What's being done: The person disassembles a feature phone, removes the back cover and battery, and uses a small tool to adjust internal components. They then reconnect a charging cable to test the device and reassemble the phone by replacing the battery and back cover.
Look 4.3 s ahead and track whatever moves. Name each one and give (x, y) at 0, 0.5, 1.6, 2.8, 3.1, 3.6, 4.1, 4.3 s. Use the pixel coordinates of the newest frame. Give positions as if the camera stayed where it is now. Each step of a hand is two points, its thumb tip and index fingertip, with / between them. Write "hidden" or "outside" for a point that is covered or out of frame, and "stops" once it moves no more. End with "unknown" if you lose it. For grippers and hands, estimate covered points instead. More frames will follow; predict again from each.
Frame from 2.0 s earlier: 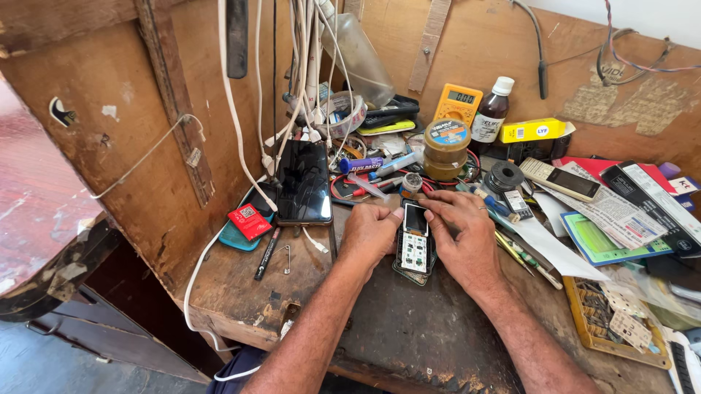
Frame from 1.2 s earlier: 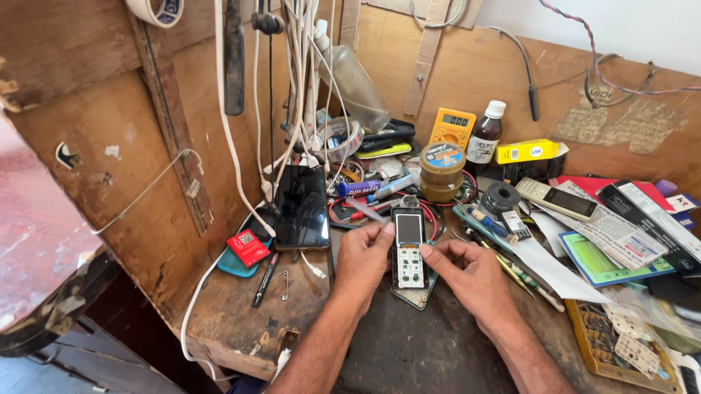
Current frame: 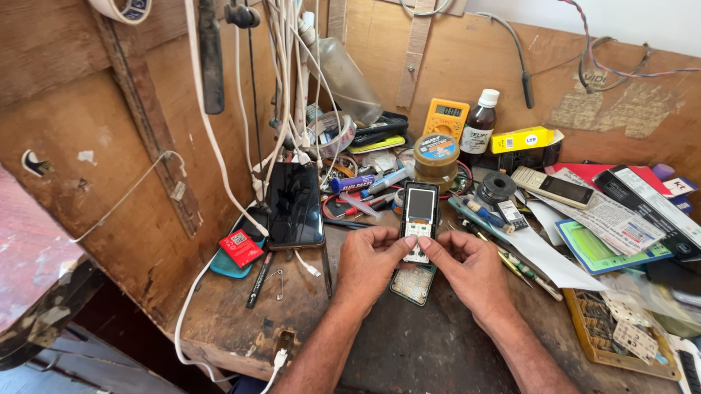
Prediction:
black feature phone body: (418, 223) (417, 228) (407, 220) (410, 226) (413, 230) (413, 253) (408, 241) (409, 254)
right hand: (425, 242)/(426, 251) (425, 246)/(425, 255) (423, 249)/(418, 250) (429, 246)/(421, 250) (467, 217)/(455, 251) (412, 169)/(427, 138) (416, 171)/(430, 141) (403, 172)/(415, 141)

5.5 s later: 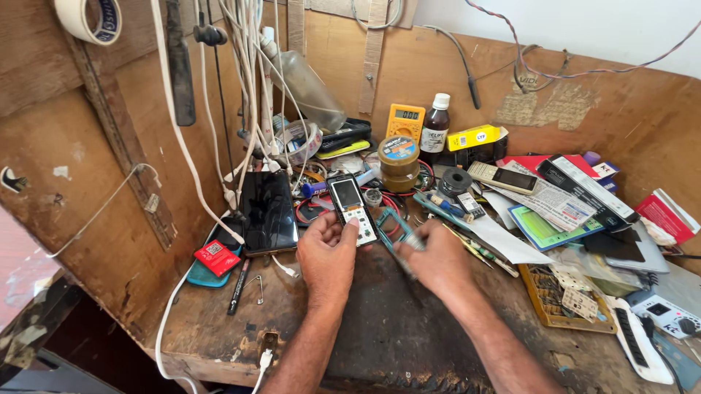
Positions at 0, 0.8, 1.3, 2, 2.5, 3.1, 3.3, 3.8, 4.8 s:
black feature phone body: (352, 210) (375, 223) (370, 224) (363, 218) (375, 216) (392, 218) (385, 219) (390, 230) (396, 229)
teal phone front cover with keypad: (399, 236) (433, 218) (386, 203) (365, 217) (379, 214) (399, 206) (391, 210) (393, 220) (396, 218)
left hand: (354, 219)/(353, 214) (376, 235)/(371, 210) (341, 215)/(366, 210) (337, 216)/(359, 208) (350, 209)/(377, 210) (359, 216)/(364, 207) (364, 219)/(350, 191) (380, 229)/(379, 208) (373, 227)/(370, 209)
right hand: (393, 242)/(416, 236) (444, 208)/(423, 209) (383, 216)/(396, 198) (360, 233)/(375, 197) (375, 234)/(379, 208) (404, 225)/(405, 211) (403, 232)/(403, 214) (408, 237)/(407, 218) (417, 239)/(416, 220)

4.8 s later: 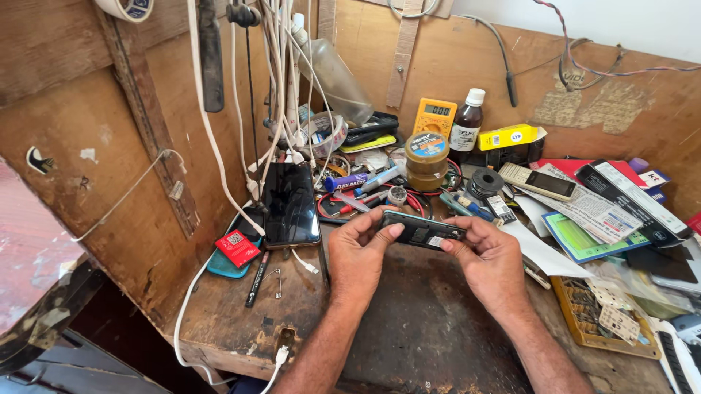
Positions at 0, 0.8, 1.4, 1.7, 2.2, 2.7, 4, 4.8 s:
black feature phone body: (423, 232) (423, 235) (427, 235) (449, 230) (440, 249) (437, 247) (430, 241) (432, 224)
teal phone front cover with keypad: (424, 220) (415, 226) (428, 230) (448, 220) (437, 242) (435, 240) hidden hidden
left hand: (400, 228)/(397, 209) (412, 239)/(410, 221) (414, 242)/(414, 228) (422, 242)/(421, 220) (404, 256)/(420, 235) (404, 248)/(413, 231) (403, 238)/(402, 221) (418, 228)/(418, 230)
right hand: (444, 244)/(444, 224) (417, 246)/(423, 220) (440, 245)/(442, 227) (479, 236)/(483, 217) (436, 257)/(439, 238) (435, 256)/(438, 241) (454, 236)/(449, 224) (464, 214)/(455, 193)

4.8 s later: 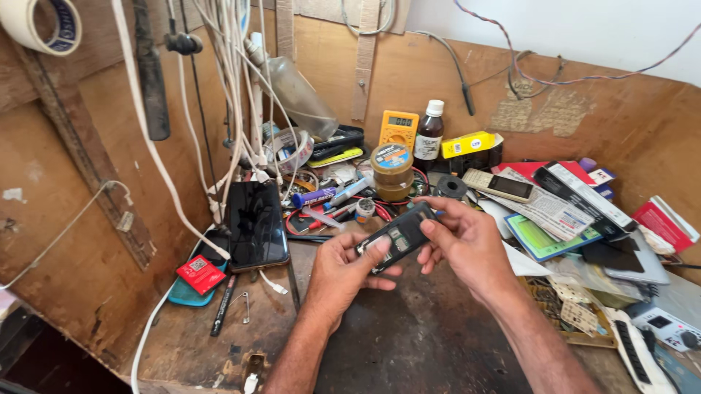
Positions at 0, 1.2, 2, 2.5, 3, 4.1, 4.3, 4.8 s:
black feature phone body: (396, 238) (365, 231) (365, 231) (364, 227) stops
black phone battery with white label: hidden (474, 169) (391, 232) (366, 240) (368, 243) (362, 248) (358, 248) (355, 245)
left hand: (382, 243)/(383, 244) (346, 231)/(364, 218) (344, 229)/(364, 217) (343, 229)/(365, 219) (342, 230)/(365, 218) (343, 231)/(365, 220) (343, 229)/(362, 214) (345, 233)/(358, 213)
right hand: (426, 226)/(417, 205) (473, 174)/(481, 168) (387, 241)/(379, 237) (379, 236)/(366, 221) (382, 232)/(380, 223) (374, 239)/(371, 230) (367, 240)/(366, 227) (363, 256)/(359, 224)

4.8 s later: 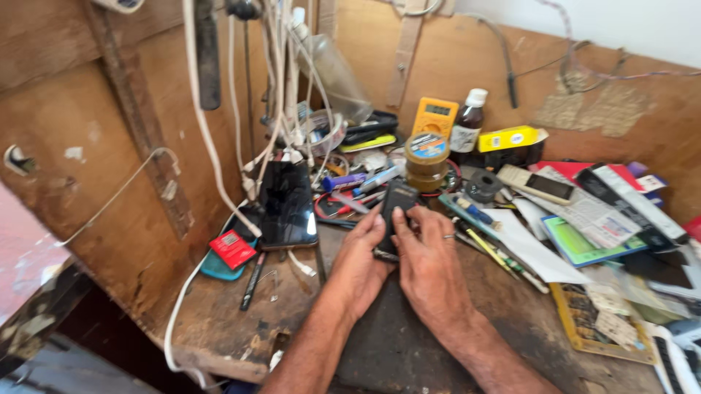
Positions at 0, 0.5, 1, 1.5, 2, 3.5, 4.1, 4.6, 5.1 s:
black feature phone body: (396, 214) (388, 217) (388, 179) (342, 199) (365, 214) (373, 212) (370, 216) (375, 214) (378, 212)
teal phone front cover with keypad: hidden hidden hidden (335, 199) (365, 214) (373, 212) (370, 216) (375, 214) (378, 212)
black phone battery with white label: (391, 233) (387, 226) (385, 192) hidden hidden hidden hidden hidden hidden
white charging cable: (275, 360) (275, 360) (283, 364) (290, 367) (413, 334) (410, 341) (408, 346) (408, 345) (400, 299)
left hand: (379, 220)/(392, 202) (401, 235)/(396, 211) (384, 189)/(394, 175) (326, 191)/(345, 191) (374, 218)/(363, 197) (387, 229)/(346, 183) (384, 234)/(347, 185) (390, 234)/(350, 182) (384, 234)/(350, 172)
right hand: (398, 244)/(397, 212) (423, 232)/(424, 224) (307, 376)/(311, 363) (269, 366)/(275, 382) (419, 252)/(413, 241) (398, 257)/(394, 256) (394, 261)/(396, 256) (395, 258)/(398, 254) (418, 238)/(407, 238)

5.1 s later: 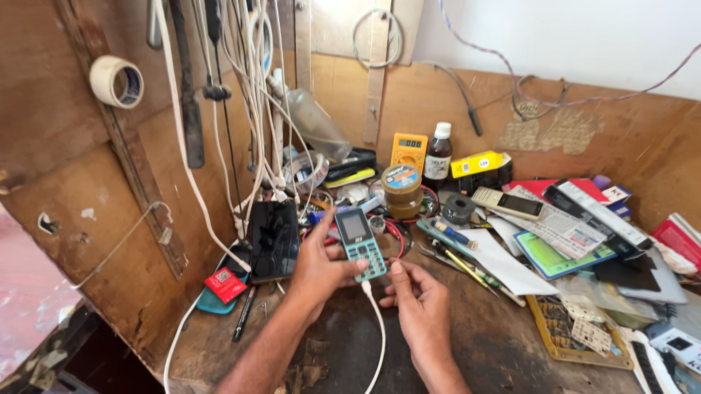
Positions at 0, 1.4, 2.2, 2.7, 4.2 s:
black feature phone body: (359, 244) (367, 253) (368, 255) (369, 256) (372, 252)
teal phone front cover with keypad: (359, 244) (367, 253) (368, 255) (369, 256) (372, 252)
left hand: (365, 264)/(333, 210) (374, 290)/(343, 221) (373, 290)/(342, 223) (373, 291)/(343, 224) (365, 273)/(366, 260)
right hand: (398, 266)/(389, 267) (385, 269)/(379, 263) (385, 271)/(380, 264) (385, 272)/(381, 265) (391, 268)/(384, 266)

